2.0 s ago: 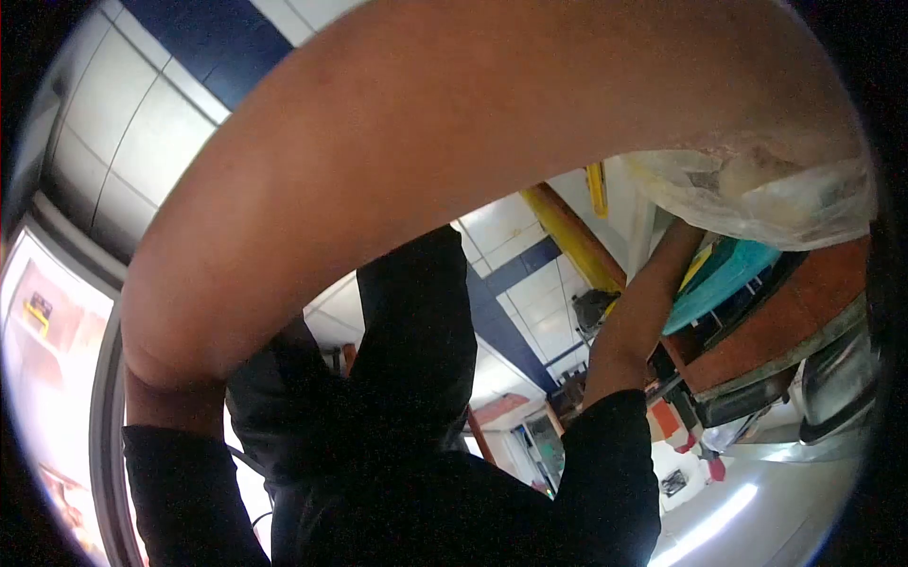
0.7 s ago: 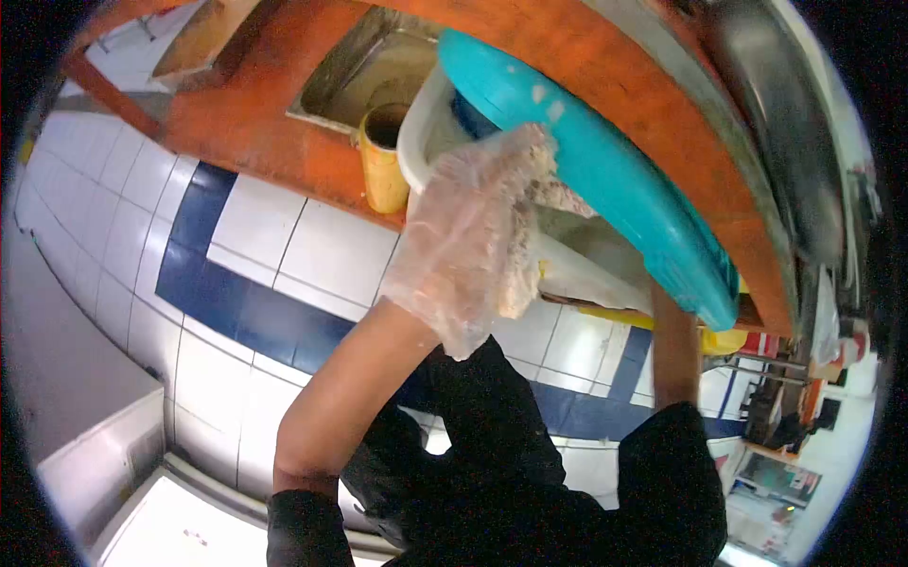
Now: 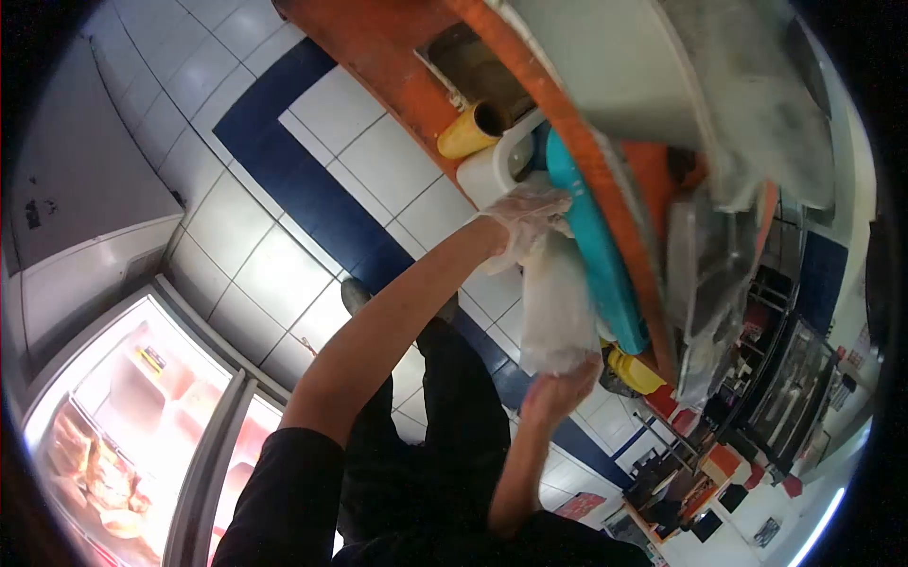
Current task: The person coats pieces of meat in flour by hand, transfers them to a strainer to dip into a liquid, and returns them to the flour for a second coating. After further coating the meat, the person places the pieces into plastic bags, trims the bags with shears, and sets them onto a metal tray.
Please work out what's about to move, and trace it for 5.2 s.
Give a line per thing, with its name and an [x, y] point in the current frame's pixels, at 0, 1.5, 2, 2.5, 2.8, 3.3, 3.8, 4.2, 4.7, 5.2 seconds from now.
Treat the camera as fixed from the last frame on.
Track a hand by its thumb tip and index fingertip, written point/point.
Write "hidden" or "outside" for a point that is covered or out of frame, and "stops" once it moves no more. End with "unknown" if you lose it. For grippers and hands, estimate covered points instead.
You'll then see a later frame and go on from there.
clear plastic bag of flour: [558, 305] hidden hidden hidden [842, 161] [829, 164] [824, 159] [810, 156] [832, 192] [851, 202]
black-handled kitchen shears: hidden [748, 172] [754, 169] [726, 157] [722, 164] [671, 161] [675, 170] [650, 199] [817, 272] [857, 238]
left hand: [538, 218]/[567, 200] [737, 221]/[724, 185] [739, 171]/[737, 142] [713, 182]/[698, 155] [706, 177]/[689, 142] [648, 172]/[630, 151] [651, 188]/[637, 149] [628, 194]/[614, 170] [803, 296]/[770, 285] [835, 264]/[822, 246]

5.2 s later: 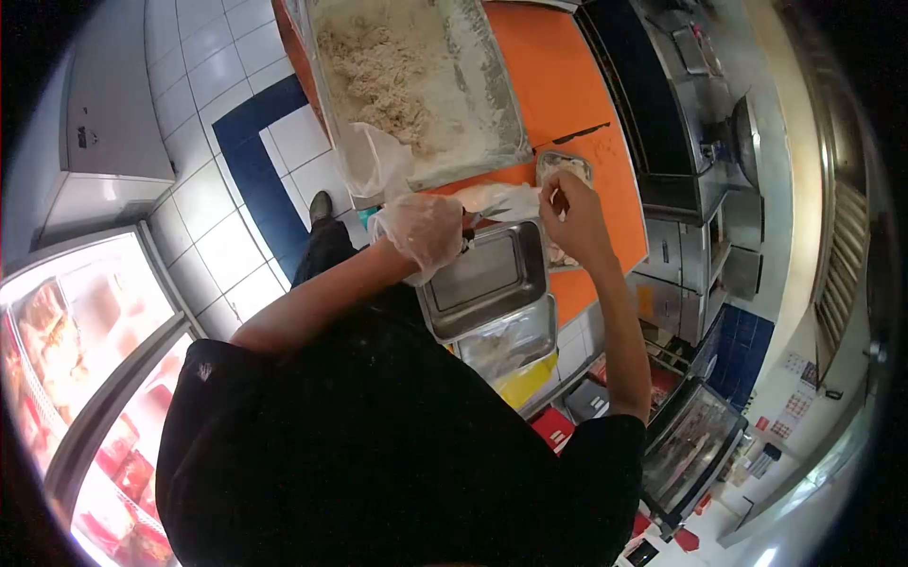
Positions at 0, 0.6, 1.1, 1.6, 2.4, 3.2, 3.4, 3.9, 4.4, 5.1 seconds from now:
clear plastic bag of flour: [499, 200] [504, 210] [509, 216] [516, 214] [513, 200] [506, 197] [520, 189] [561, 163] outside [417, 22]
black-handled kitchen shears: [478, 218] [489, 207] [496, 205] [502, 204] [419, 233] [428, 212] stops
left hand: [456, 237]/[440, 226] [464, 217]/[458, 204] [477, 213]/[469, 197] [487, 212]/[481, 196] [411, 245]/[399, 237] [425, 208]/[421, 189] [429, 200]/[425, 178] [404, 244]/[381, 233] [320, 11]/outside [368, 6]/outside
right hand: [538, 198]/[546, 192] [528, 197]/[535, 196] [531, 202]/[537, 201] [532, 199]/[535, 195] [576, 190]/[575, 189] [559, 203]/[560, 191] [568, 210]/[570, 196] [615, 191]/[627, 196] unknown

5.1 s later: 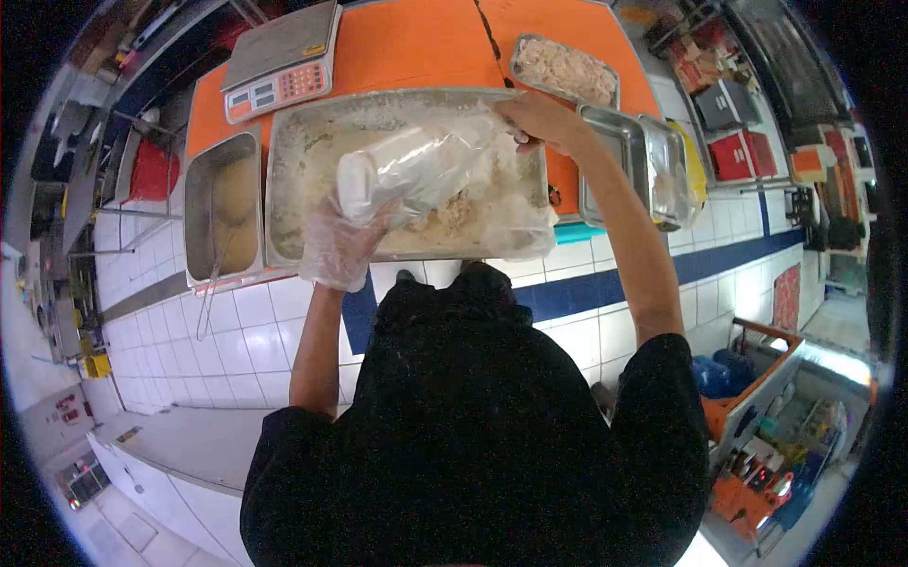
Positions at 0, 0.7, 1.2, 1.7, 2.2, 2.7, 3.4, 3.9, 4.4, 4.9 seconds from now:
clear plastic bag of flour: [418, 167] [291, 183] [325, 150] [364, 129] [413, 129] [309, 195] [335, 199] [279, 168] [302, 184] [344, 199]
left hand: [393, 209]/[360, 181] [263, 228]/[236, 209] [285, 198]/[256, 187] [309, 167]/[289, 148] [353, 161]/[338, 141] [275, 222]/[252, 194] [296, 222]/[273, 196] [246, 206]/[226, 204] [280, 226]/[265, 214] [333, 252]/[330, 220]
right hand: [490, 104]/[508, 125] [359, 130]/[373, 148] [382, 100]/[394, 115] [426, 99]/[433, 117] [468, 109]/[473, 129] [366, 175]/[384, 187] [398, 177]/[415, 188] [326, 121]/[351, 125] [321, 110]/[344, 110] [267, 135]/[296, 136]

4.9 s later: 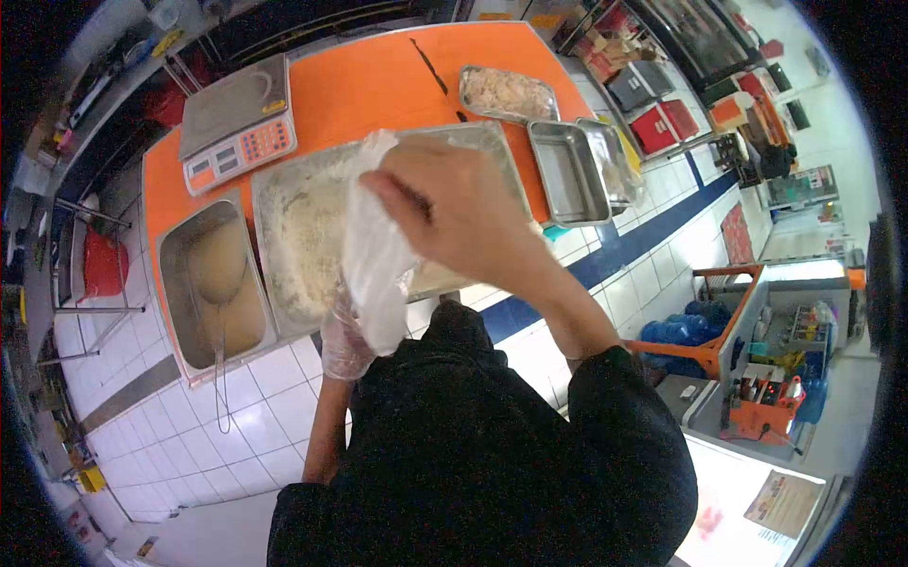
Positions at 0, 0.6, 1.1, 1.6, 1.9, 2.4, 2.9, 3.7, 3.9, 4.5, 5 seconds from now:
clear plastic bag of flour: [376, 248] [567, 105] [523, 133] [531, 144] stops
small scrap of clear plastic: hidden hidden hidden [595, 141] [564, 107] [506, 41] hidden hidden hidden hidden hidden
left hand: [373, 302]/[357, 272] [446, 233]/[436, 206] [486, 219]/[482, 197] [499, 201]/[489, 185] [495, 192]/[483, 173] [481, 193]/[468, 180] [517, 232]/[506, 227] [468, 239]/[467, 223] [476, 251]/[474, 241] [354, 263]/[349, 254] [397, 233]/[392, 218]
right hand: [378, 179]/[397, 182] [590, 50]/[589, 48] [546, 144]/[547, 143] [572, 159]/[573, 149] [549, 115]/[551, 109] [559, 184]/[558, 186] [523, 215]/[511, 216] [448, 213]/[440, 202] [448, 172]/[420, 183] [467, 221]/[458, 201] [424, 231]/[422, 210]

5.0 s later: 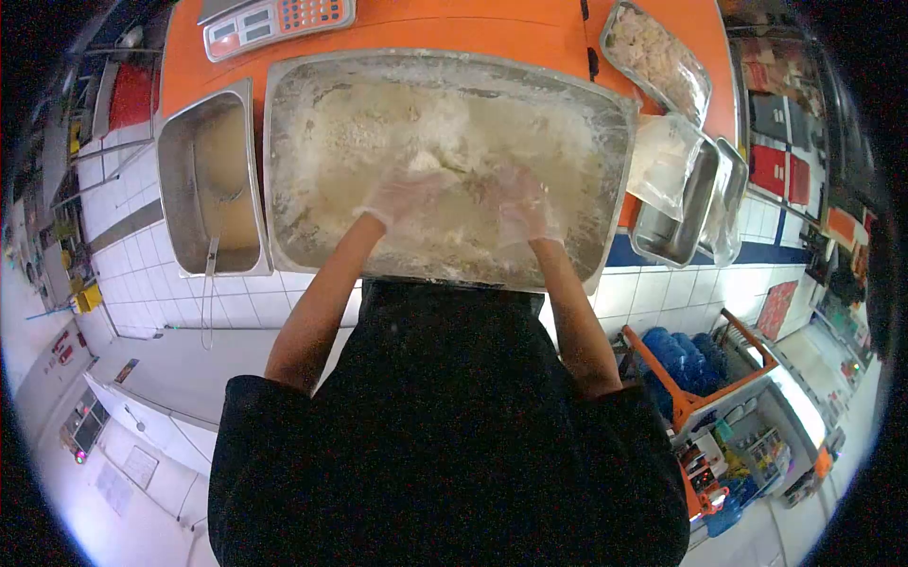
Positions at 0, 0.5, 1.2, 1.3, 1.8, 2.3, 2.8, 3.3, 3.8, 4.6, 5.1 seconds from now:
flour-coated meat pieces: [451, 167] [457, 154] [450, 150] [446, 147] [452, 157] [462, 153] [447, 154] [452, 156] [451, 188] [457, 170] [449, 137]
left hand: [445, 184]/[447, 158] [438, 164]/[428, 125] [440, 215]/[457, 164] [437, 197]/[447, 140] [418, 163]/[431, 140] [434, 156]/[450, 133] [434, 178]/[442, 158] [439, 181]/[449, 153] [407, 186]/[423, 165] [433, 172]/[447, 154] [422, 160]/[412, 137]
right hand: [481, 190]/[491, 156] [501, 163]/[503, 143] [462, 170]/[466, 128] [459, 172]/[464, 127] [470, 171]/[478, 141] [492, 168]/[485, 140] [480, 191]/[475, 163] [484, 181]/[483, 158] [497, 201]/[491, 177] [496, 180]/[495, 153] [515, 165]/[520, 146]

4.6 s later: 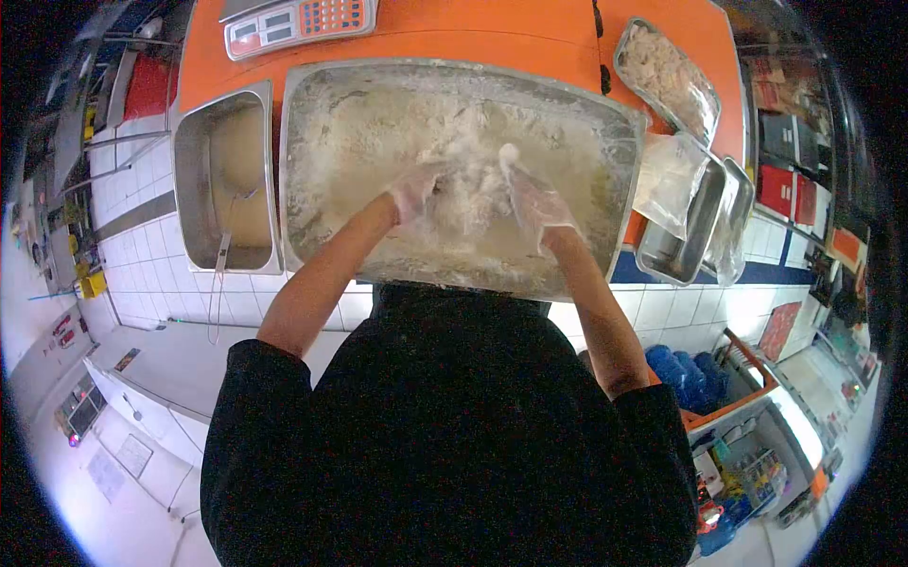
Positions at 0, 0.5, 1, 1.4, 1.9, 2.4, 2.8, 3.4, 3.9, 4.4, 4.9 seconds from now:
flour-coated meat pieces: [468, 181] [461, 148] [452, 173] [465, 163] [461, 181] [467, 185] [461, 186] [460, 162] [470, 152] [463, 153] [460, 155]
left hand: [445, 183]/[459, 165] [434, 170]/[425, 147] [439, 142]/[426, 124] [416, 140]/[400, 107] [438, 147]/[427, 110] [464, 144]/[456, 111] [398, 211]/[399, 187] [417, 160]/[403, 133] [446, 175]/[451, 138] [460, 190]/[456, 166] [456, 183]/[459, 134]
right hand: [506, 193]/[506, 166] [525, 179]/[530, 160] [484, 153]/[486, 119] [516, 143]/[527, 123] [509, 158]/[511, 140] [491, 151]/[497, 122] [535, 216]/[531, 190] [510, 164]/[518, 142] [502, 166]/[512, 139] [479, 206]/[478, 192] [497, 173]/[506, 151]

